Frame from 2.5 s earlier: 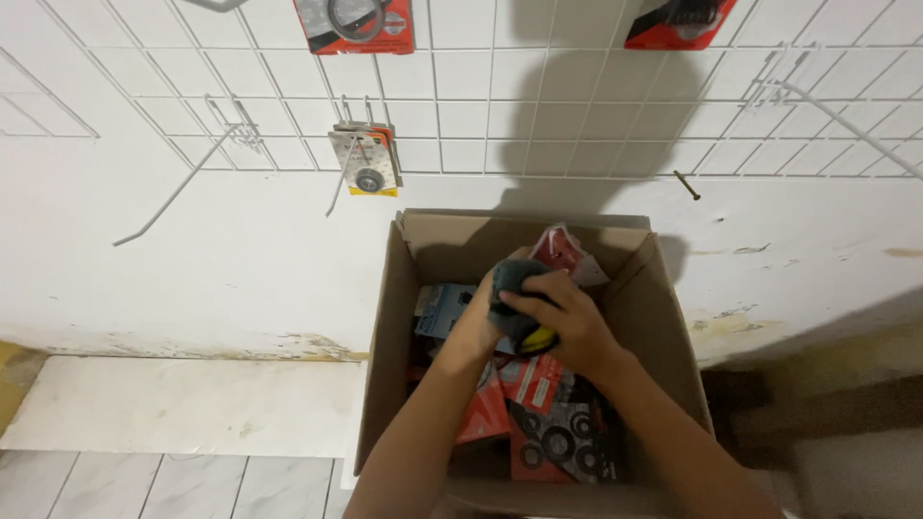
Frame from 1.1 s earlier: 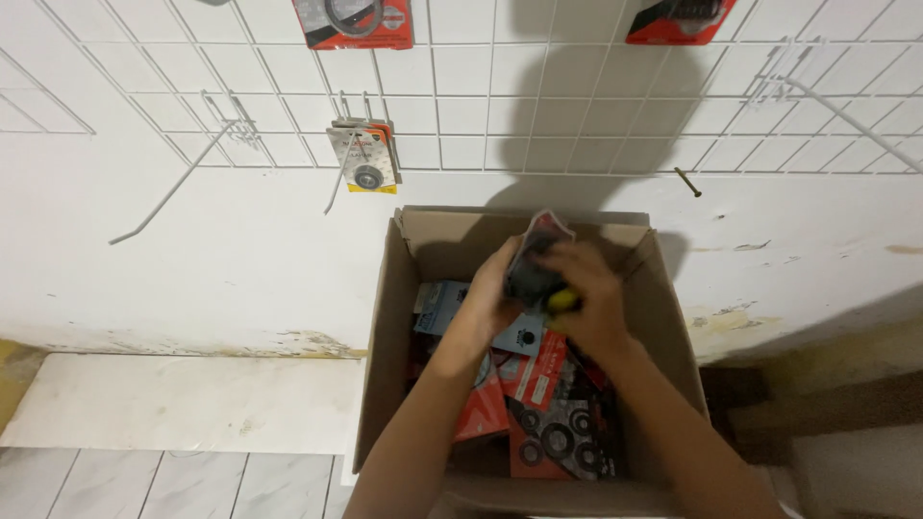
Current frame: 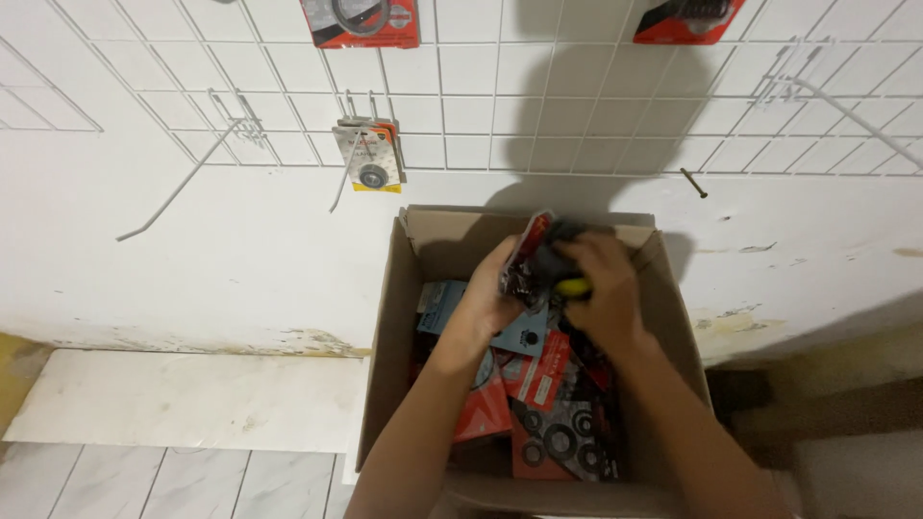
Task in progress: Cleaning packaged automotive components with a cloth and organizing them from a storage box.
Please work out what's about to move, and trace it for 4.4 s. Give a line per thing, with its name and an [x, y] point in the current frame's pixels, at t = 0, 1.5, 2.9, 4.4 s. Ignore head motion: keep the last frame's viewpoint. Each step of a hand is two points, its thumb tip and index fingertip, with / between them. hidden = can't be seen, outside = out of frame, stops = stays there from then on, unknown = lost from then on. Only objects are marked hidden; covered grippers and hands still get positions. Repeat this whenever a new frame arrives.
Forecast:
red blister pack of small metal parts: [526, 257] [530, 246] hidden [519, 232]
dark grey and yellow cloth: [560, 262] [561, 252] [574, 248] [562, 259]
left hand: [522, 227]/[538, 239] [524, 224]/[543, 217] [551, 240]/[558, 237] [477, 209]/[515, 212]
right hand: [564, 299]/[561, 247] [554, 282]/[551, 244] [562, 282]/[554, 230] [553, 278]/[562, 247]

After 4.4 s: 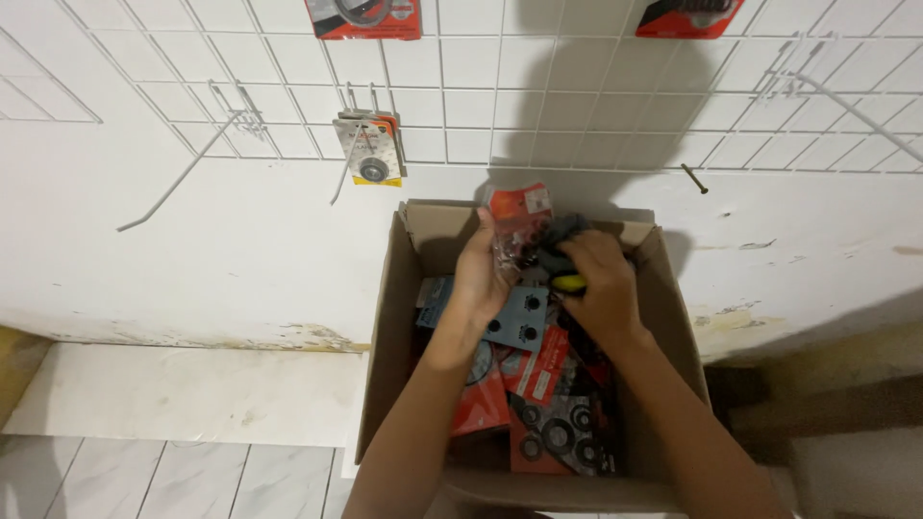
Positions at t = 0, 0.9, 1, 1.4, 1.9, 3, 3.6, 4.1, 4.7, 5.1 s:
red blister pack of small metal parts: [519, 226] [536, 222] [519, 217] [529, 234] [541, 245] hidden [559, 254] [546, 247] [514, 225] [517, 233]
dark grey and yellow cloth: [562, 254] [532, 304] [541, 283] [575, 271] [576, 246] [585, 246] [592, 238] [616, 242] [542, 266] [557, 260]
left hand: [478, 203]/[515, 207] [505, 213]/[506, 204] [478, 201]/[497, 190] [501, 206]/[524, 205] [531, 208]/[537, 210] [556, 252]/[564, 239] [560, 235]/[558, 235] [521, 214]/[527, 218] [468, 205]/[508, 210] [472, 205]/[516, 214]
right hand: [553, 273]/[563, 242] [542, 305]/[532, 260] [535, 298]/[540, 254] [577, 286]/[576, 240] [550, 284]/[550, 247] [565, 268]/[556, 230] [591, 258]/[584, 215] [628, 219]/[649, 213] [529, 289]/[548, 241] [551, 288]/[562, 236]

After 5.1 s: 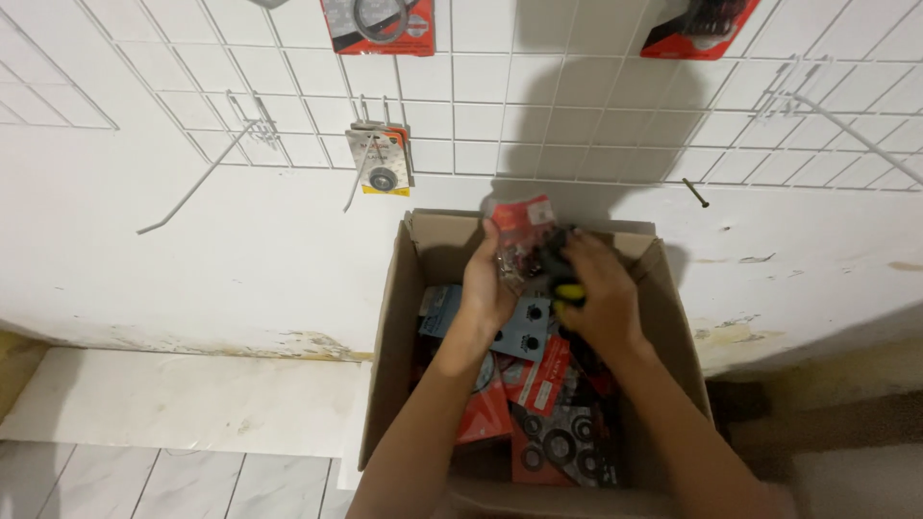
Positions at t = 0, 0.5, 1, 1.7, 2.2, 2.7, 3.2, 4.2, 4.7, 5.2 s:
red blister pack of small metal parts: [522, 241] [525, 237] [554, 234] [574, 230] [549, 255] [576, 232] [538, 252] [545, 231] [545, 251] [549, 231]
dark grey and yellow cloth: [561, 268] [572, 271] [548, 286] [568, 274] [589, 273] [576, 277] [569, 267] [555, 272] [579, 261] [552, 276]
left hand: [479, 213]/[522, 223] [492, 215]/[520, 219] [525, 223]/[526, 224] [535, 230]/[542, 231] [531, 225]/[547, 229] [528, 233]/[529, 237] [531, 218]/[537, 221] [523, 216]/[532, 221] [535, 220]/[546, 228] [526, 227]/[538, 229]
right hand: [554, 295]/[565, 245] [598, 276]/[598, 239] [531, 299]/[525, 269] [542, 306]/[539, 253] [598, 265]/[594, 223] [533, 306]/[534, 255] [571, 294]/[564, 231] [555, 305]/[539, 247] [572, 298]/[567, 232] [542, 313]/[531, 259]

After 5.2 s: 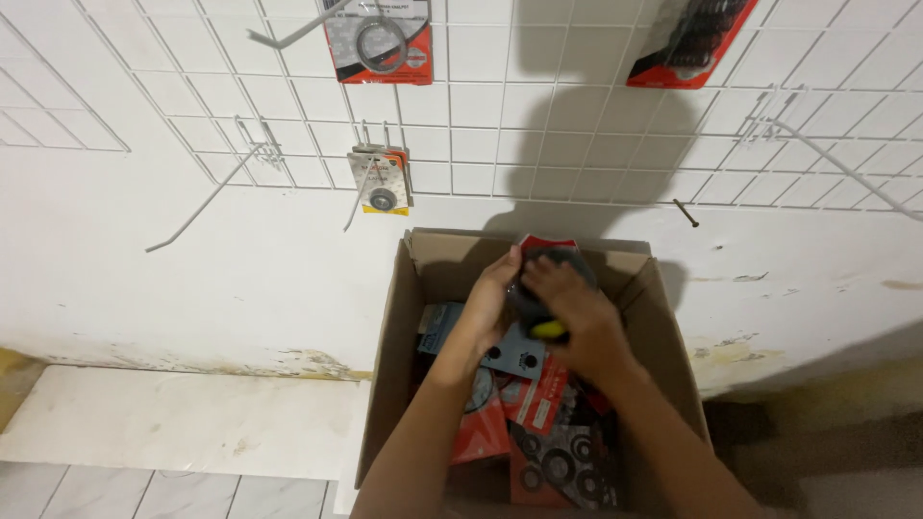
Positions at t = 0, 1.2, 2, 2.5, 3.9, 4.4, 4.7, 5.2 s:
red blister pack of small metal parts: [542, 248] [539, 268] [539, 242] [539, 290] [558, 272] [538, 296] [543, 265] [528, 282]
dark grey and yellow cloth: [545, 291] [593, 279] [535, 286] [568, 290] [526, 313] [572, 277] [529, 305] [565, 286]
left hand: [519, 244]/[532, 246] [513, 240]/[531, 237] [508, 236]/[537, 233] [543, 244]/[567, 255] [531, 256]/[546, 273] [544, 250]/[550, 262] [519, 247]/[540, 262] [523, 247]/[546, 263]
right hand: [536, 328]/[524, 274] [599, 259]/[616, 249] [539, 298]/[535, 262] [575, 287]/[580, 256] [522, 337]/[529, 291] [564, 283]/[576, 256] [531, 311]/[530, 290] [556, 298]/[568, 264]

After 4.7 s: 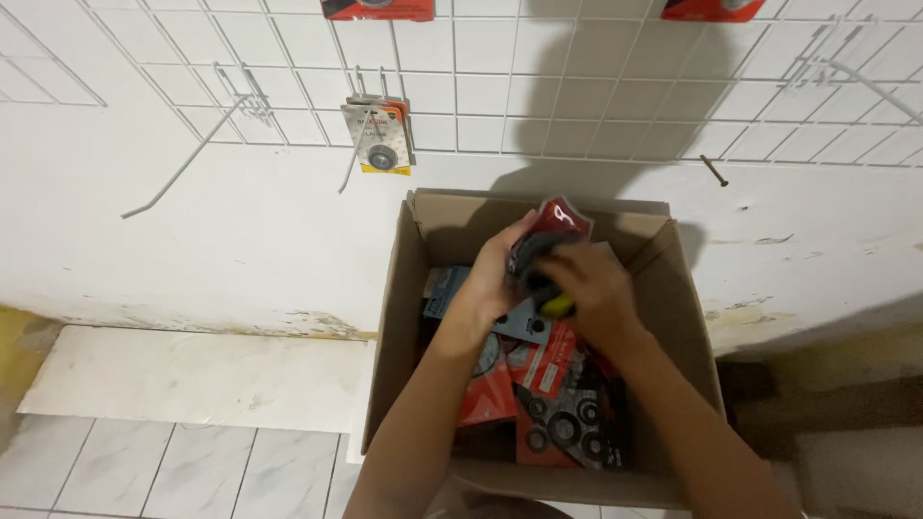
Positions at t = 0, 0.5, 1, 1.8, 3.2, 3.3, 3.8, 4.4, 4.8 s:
red blister pack of small metal parts: [555, 231] [539, 249] [562, 233] [545, 236] [542, 268] [576, 249] [568, 240] [575, 241] [537, 232]
dark grey and yellow cloth: [539, 274] [578, 253] [537, 290] [529, 293] [569, 265] [530, 298] [535, 287] [534, 285] [531, 292]
left hand: [530, 210]/[552, 226] [534, 211]/[559, 228] [529, 208]/[551, 230] [516, 206]/[541, 218] [560, 221]/[575, 239] [548, 231]/[565, 248] [535, 219]/[551, 228] [541, 226]/[558, 233] [503, 207]/[531, 217]
right hand: [542, 280]/[542, 258] [569, 266]/[583, 230] [523, 311]/[525, 277] [523, 328]/[529, 279] [561, 282]/[574, 247] [516, 334]/[523, 288] [539, 295]/[542, 260] [523, 327]/[533, 263] [520, 319]/[522, 282]

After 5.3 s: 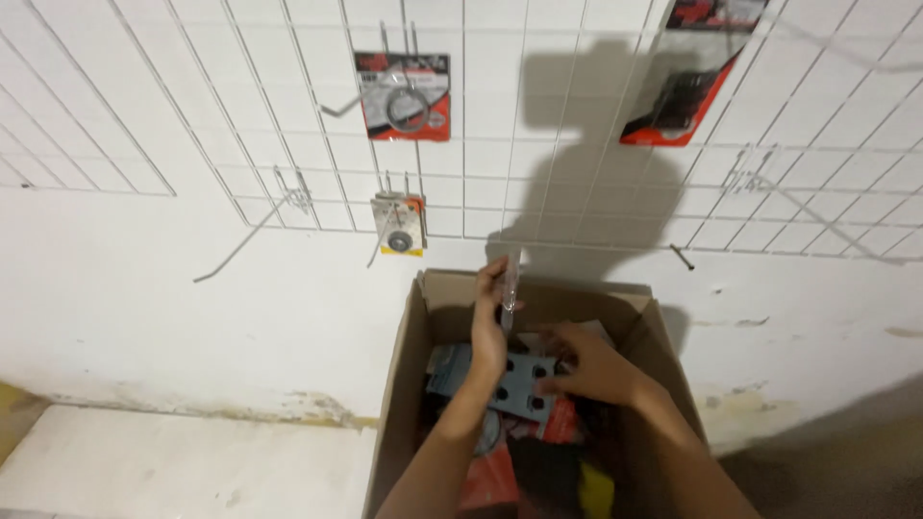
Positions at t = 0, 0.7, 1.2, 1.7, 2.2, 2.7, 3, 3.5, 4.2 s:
red blister pack of small metal parts: [511, 293] [571, 148] outside outside outside outside outside hidden hidden
dark grey and yellow cloth: [560, 479] [560, 479] [560, 479] [560, 479] [560, 479] [560, 479] [560, 479] [560, 479] [571, 411]
left hand: [528, 279]/[531, 259] [518, 185]/[498, 115] outside outside outside [532, 10]/outside [540, 38]/outside [533, 269]/[539, 235] [532, 371]/[530, 356]
right hand: [553, 336]/[556, 286] [614, 212]/[622, 169] outside outside outside outside outside [562, 244]/[561, 234] [540, 385]/[541, 360]

